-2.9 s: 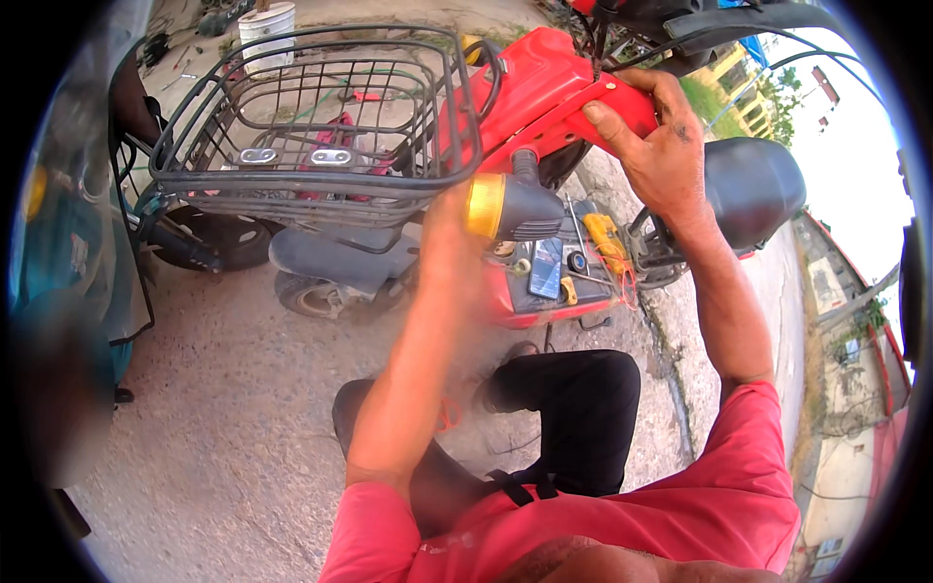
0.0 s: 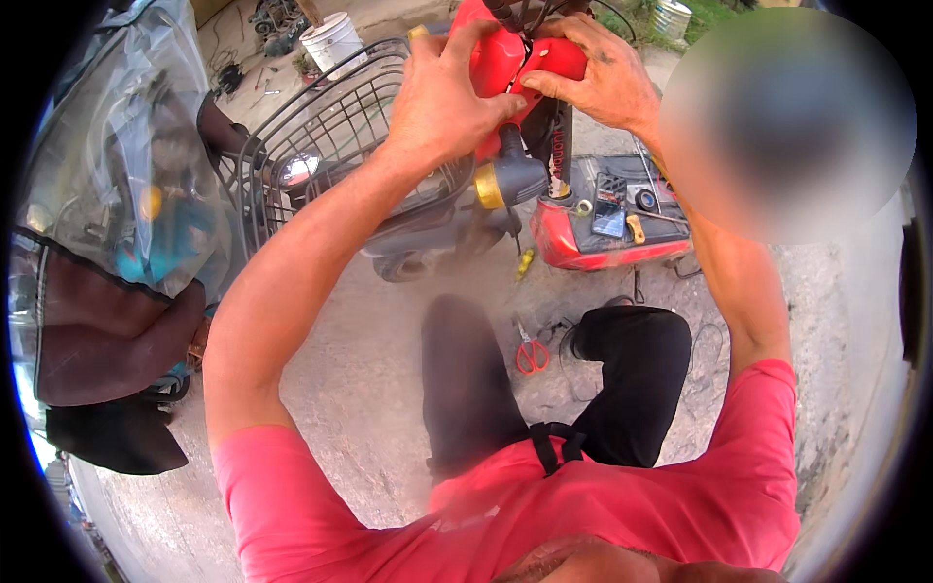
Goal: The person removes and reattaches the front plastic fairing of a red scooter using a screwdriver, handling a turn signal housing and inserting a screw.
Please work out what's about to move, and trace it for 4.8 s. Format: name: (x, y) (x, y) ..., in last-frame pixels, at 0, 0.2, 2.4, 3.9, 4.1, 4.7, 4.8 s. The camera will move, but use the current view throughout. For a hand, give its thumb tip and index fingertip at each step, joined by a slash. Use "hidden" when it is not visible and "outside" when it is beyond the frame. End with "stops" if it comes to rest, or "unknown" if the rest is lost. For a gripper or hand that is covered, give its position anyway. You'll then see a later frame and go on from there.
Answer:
left hand: (523, 103)/(486, 27) (511, 109)/(475, 26) (517, 102)/(490, 14) (508, 97)/outside (512, 101)/outside (513, 94)/(513, 8) (513, 92)/(509, 9)

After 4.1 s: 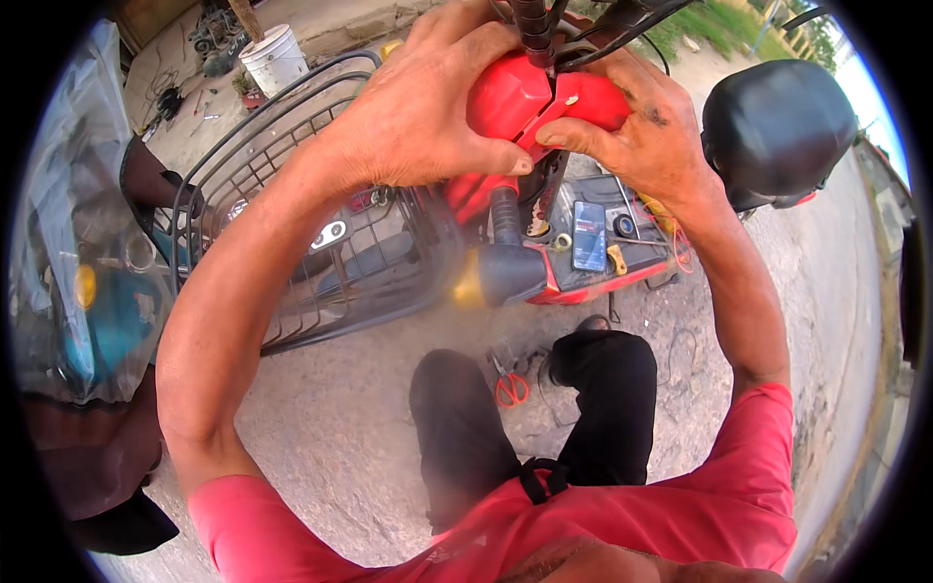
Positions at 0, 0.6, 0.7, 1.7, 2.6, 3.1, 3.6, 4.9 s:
red plastic rear fairing panel: (589, 102) (595, 101) (594, 101) (595, 105) (601, 95) (601, 113) (579, 104) (581, 123)
red plastic front fairing: (507, 99) (513, 104) (516, 106) hidden (531, 106) (526, 109) (518, 106) (500, 112)
left hand: (531, 165)/(566, 13) (532, 155)/(535, 29) (527, 149)/(527, 29) unknown
right hand: (543, 132)/(580, 67) (548, 132)/(578, 81) (547, 135)/(573, 84) (543, 142)/(573, 79) (559, 127)/(586, 71) (639, 149)/(683, 110) (609, 104)/(628, 77) (631, 127)/(592, 102)

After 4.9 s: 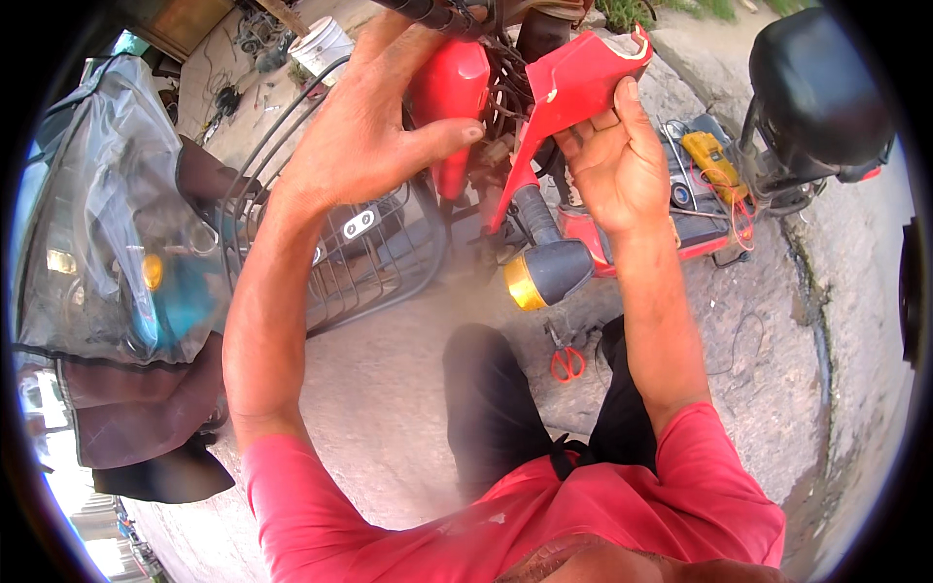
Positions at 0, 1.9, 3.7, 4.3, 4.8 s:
red plastic rear fairing panel: (577, 82) (579, 62) (580, 61) stops
red plastic front fairing: (450, 87) (482, 86) (447, 106) (467, 93) (476, 99)
left hand: (486, 136)/outside (497, 117)/(453, 4) (428, 92)/(447, 2) (467, 47)/outside (484, 48)/outside
right hand: (633, 80)/(588, 58) (553, 86)/(555, 49) (483, 131)/(534, 81) (478, 131)/(537, 74) (498, 129)/(542, 72)

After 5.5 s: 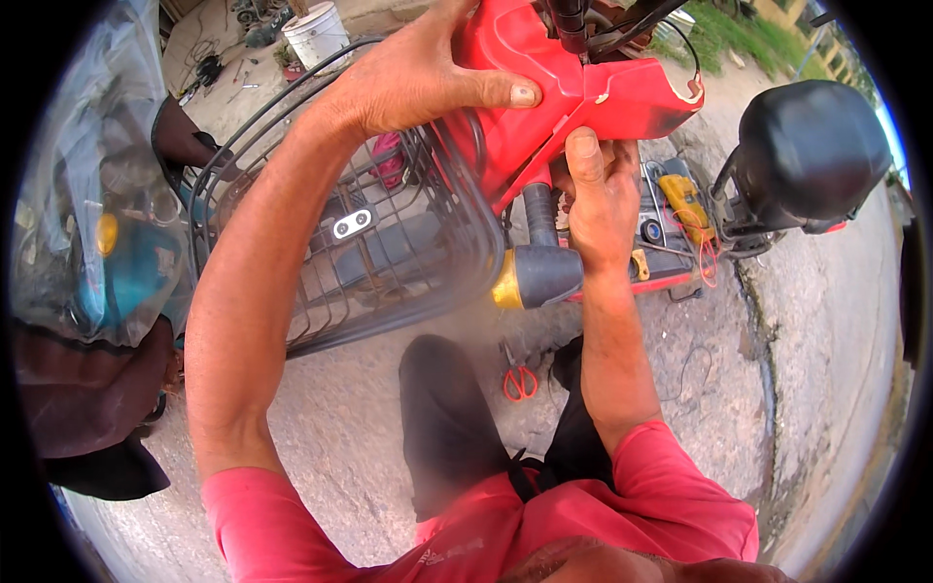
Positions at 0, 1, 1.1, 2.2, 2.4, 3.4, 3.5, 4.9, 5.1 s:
red plastic front fairing: (518, 70) (518, 110) (523, 113) (519, 116) (520, 119) (524, 95) (530, 99) (481, 159) (494, 161)
left hand: (534, 96)/outside (559, 88)/outside (592, 85)/outside (562, 89)/outside (564, 90)/outside (582, 180)/outside (578, 183)/(537, 8) (513, 149)/(478, 10) (503, 142)/(474, 13)
right hand: (580, 125)/(584, 100) (554, 128)/(577, 103) (559, 125)/(578, 101) (553, 126)/(561, 110) (554, 130)/(563, 111) (555, 119)/(567, 105) (556, 119)/(579, 88) (602, 173)/(598, 169) (555, 274)/(560, 260)

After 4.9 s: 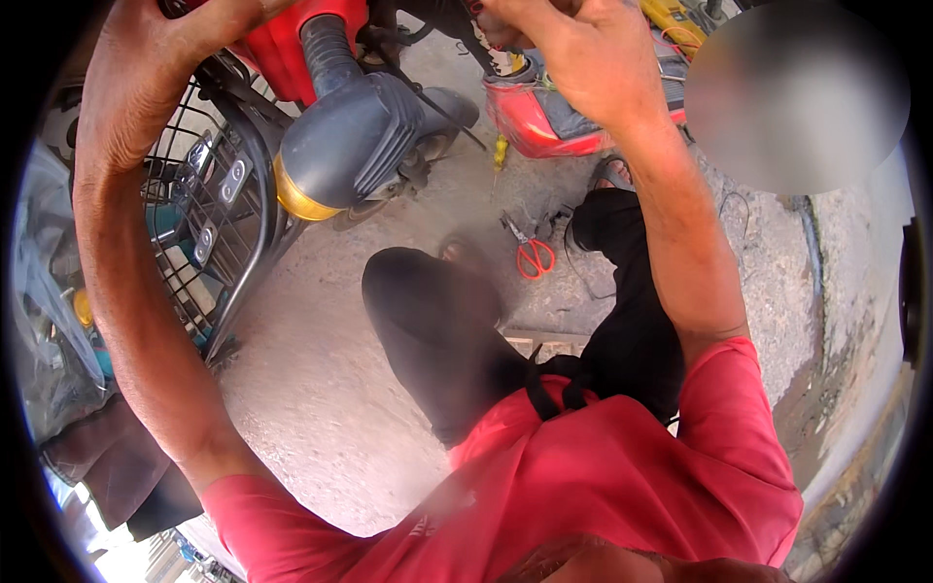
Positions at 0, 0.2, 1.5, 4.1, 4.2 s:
red plastic front fairing: (280, 44) (306, 34) (142, 17) (299, 76) (291, 78)
yellow-handled screwdriver: (500, 154) (500, 154) hidden (464, 315) (458, 271)
right hand: outside (489, 131)/(498, 111) (495, 161)/(497, 153) (551, 205)/(522, 56) (565, 207)/(551, 58)

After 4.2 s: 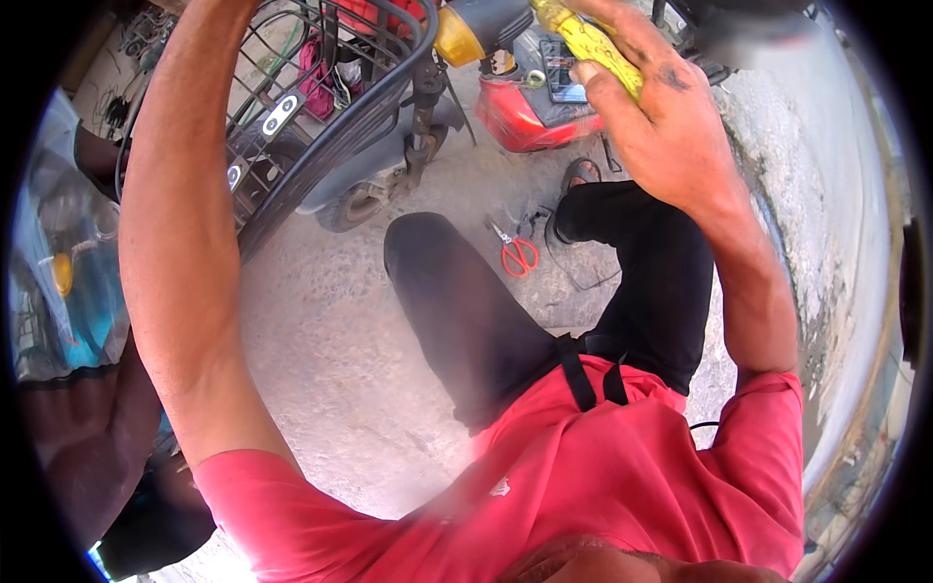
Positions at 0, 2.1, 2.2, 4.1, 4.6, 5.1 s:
red plastic front fairing: (379, 15) outside outside hidden (401, 3) hidden
yellow-handled screwdriver: (586, 42) (612, 25) (612, 25) (595, 41) (581, 46) (586, 39)
right hand: (604, 73)/outside (633, 56)/(613, 7) (632, 56)/(611, 7) (606, 66)/(589, 12) (592, 71)/(574, 13) (594, 56)/(572, 6)

